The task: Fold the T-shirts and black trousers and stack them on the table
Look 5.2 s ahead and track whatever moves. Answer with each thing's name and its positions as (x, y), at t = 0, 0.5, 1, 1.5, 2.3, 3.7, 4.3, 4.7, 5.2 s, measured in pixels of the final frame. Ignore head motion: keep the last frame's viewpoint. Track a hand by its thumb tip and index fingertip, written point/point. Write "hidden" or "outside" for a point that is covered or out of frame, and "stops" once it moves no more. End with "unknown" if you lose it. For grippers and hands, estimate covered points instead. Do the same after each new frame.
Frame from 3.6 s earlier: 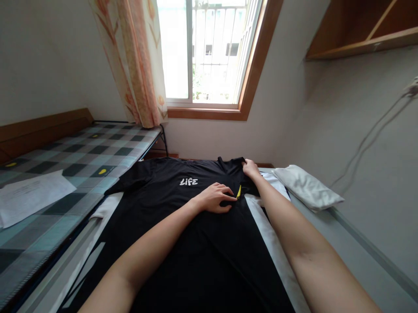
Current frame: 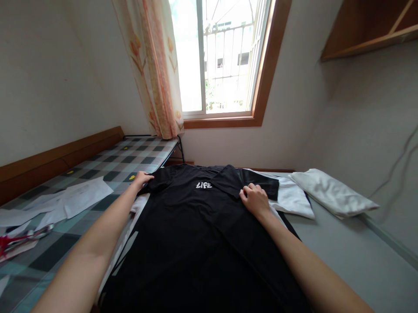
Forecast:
right hand: (242, 190)/(244, 194) (242, 191)/(244, 193) (242, 191)/(243, 193) (232, 197)/(229, 190) (232, 196)/(230, 193) (231, 197)/(230, 190) (243, 190)/(245, 188) (247, 186)/(248, 186) (242, 191)/(246, 190)

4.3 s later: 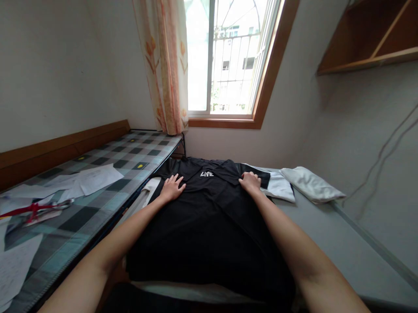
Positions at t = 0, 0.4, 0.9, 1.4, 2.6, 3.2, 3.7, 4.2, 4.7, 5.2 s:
left hand: (185, 185)/(183, 178) (185, 185)/(183, 178) (185, 185)/(183, 178) (179, 181)/(177, 173) (181, 181)/(183, 181) (172, 177)/(173, 177) (173, 178)/(174, 178) stops
right hand: (240, 179)/(242, 178) (244, 177)/(244, 177) (240, 180)/(243, 180) (240, 177)/(242, 177) (237, 183)/(235, 181) (227, 176)/(226, 177) (219, 172)/(218, 172) (216, 172)/(216, 173) (212, 168)/(213, 168) (215, 170)/(220, 166)

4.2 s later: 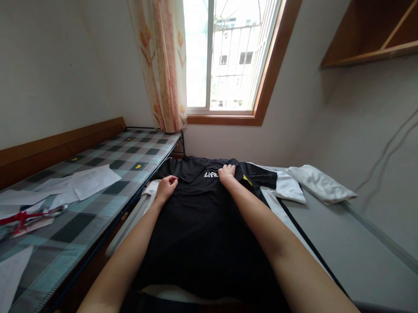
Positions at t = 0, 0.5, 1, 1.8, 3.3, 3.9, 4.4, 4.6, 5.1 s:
left hand: (177, 180)/(178, 181) (177, 180)/(178, 180) (178, 180)/(179, 181) (180, 183)/(181, 184) (268, 243)/(279, 245) (246, 249)/(254, 245) (258, 266)/(251, 258) (247, 256)/(265, 254) (223, 250)/(234, 252)
right hand: (220, 172)/(220, 173) (216, 168)/(217, 168) (219, 170)/(224, 165) (236, 184)/(240, 180) (255, 200)/(253, 192) (239, 175)/(240, 175) (235, 173)/(239, 174) (235, 175)/(240, 176) (235, 168)/(239, 168)

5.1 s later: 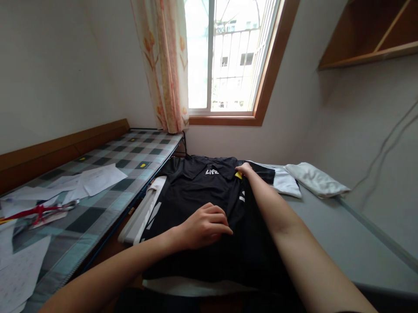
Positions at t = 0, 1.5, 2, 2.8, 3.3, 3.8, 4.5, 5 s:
left hand: (223, 233)/(232, 236) (212, 265)/(216, 262) (212, 259)/(210, 262) (211, 158)/(210, 157) (223, 155)/(220, 151) (223, 153)/(221, 154) (214, 163)/(212, 165) (214, 168)/(209, 164)
right hand: (235, 166)/(239, 165) (218, 156)/(220, 155) (209, 156)/(210, 156) (216, 185)/(215, 180) (216, 186)/(215, 184) (220, 189)/(213, 186) (228, 181)/(224, 184) (225, 184)/(220, 185)

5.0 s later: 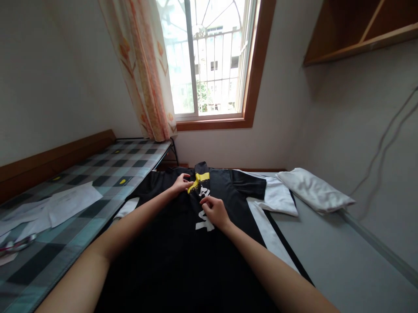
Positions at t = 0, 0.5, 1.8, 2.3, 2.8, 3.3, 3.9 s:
black T-shirt with white and yellow print: (185, 228) (180, 237) (161, 265) (175, 248) (178, 240) (178, 238) (173, 235)
left hand: (195, 183)/(190, 177) (196, 220)/(190, 197) outside/(187, 279) (194, 210)/(191, 200) (192, 202)/(192, 195) (209, 209)/(211, 199) (128, 199)/(129, 200)
right hand: (205, 205)/(200, 205) (200, 208)/(199, 209) outside (207, 290)/(201, 287) (211, 266)/(206, 263) (210, 272)/(205, 266) (113, 297)/(108, 290)

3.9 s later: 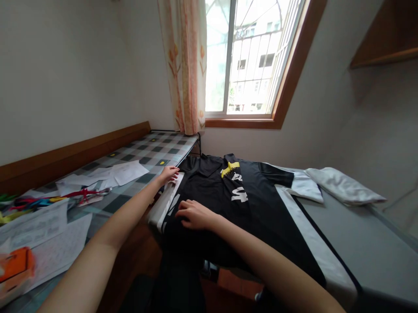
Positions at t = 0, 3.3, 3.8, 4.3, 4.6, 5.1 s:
left hand: (181, 170)/(180, 171) (230, 159)/(226, 160) (228, 180)/(228, 172) (213, 202)/(217, 195) (208, 205)/(211, 197) (207, 196)/(203, 200)

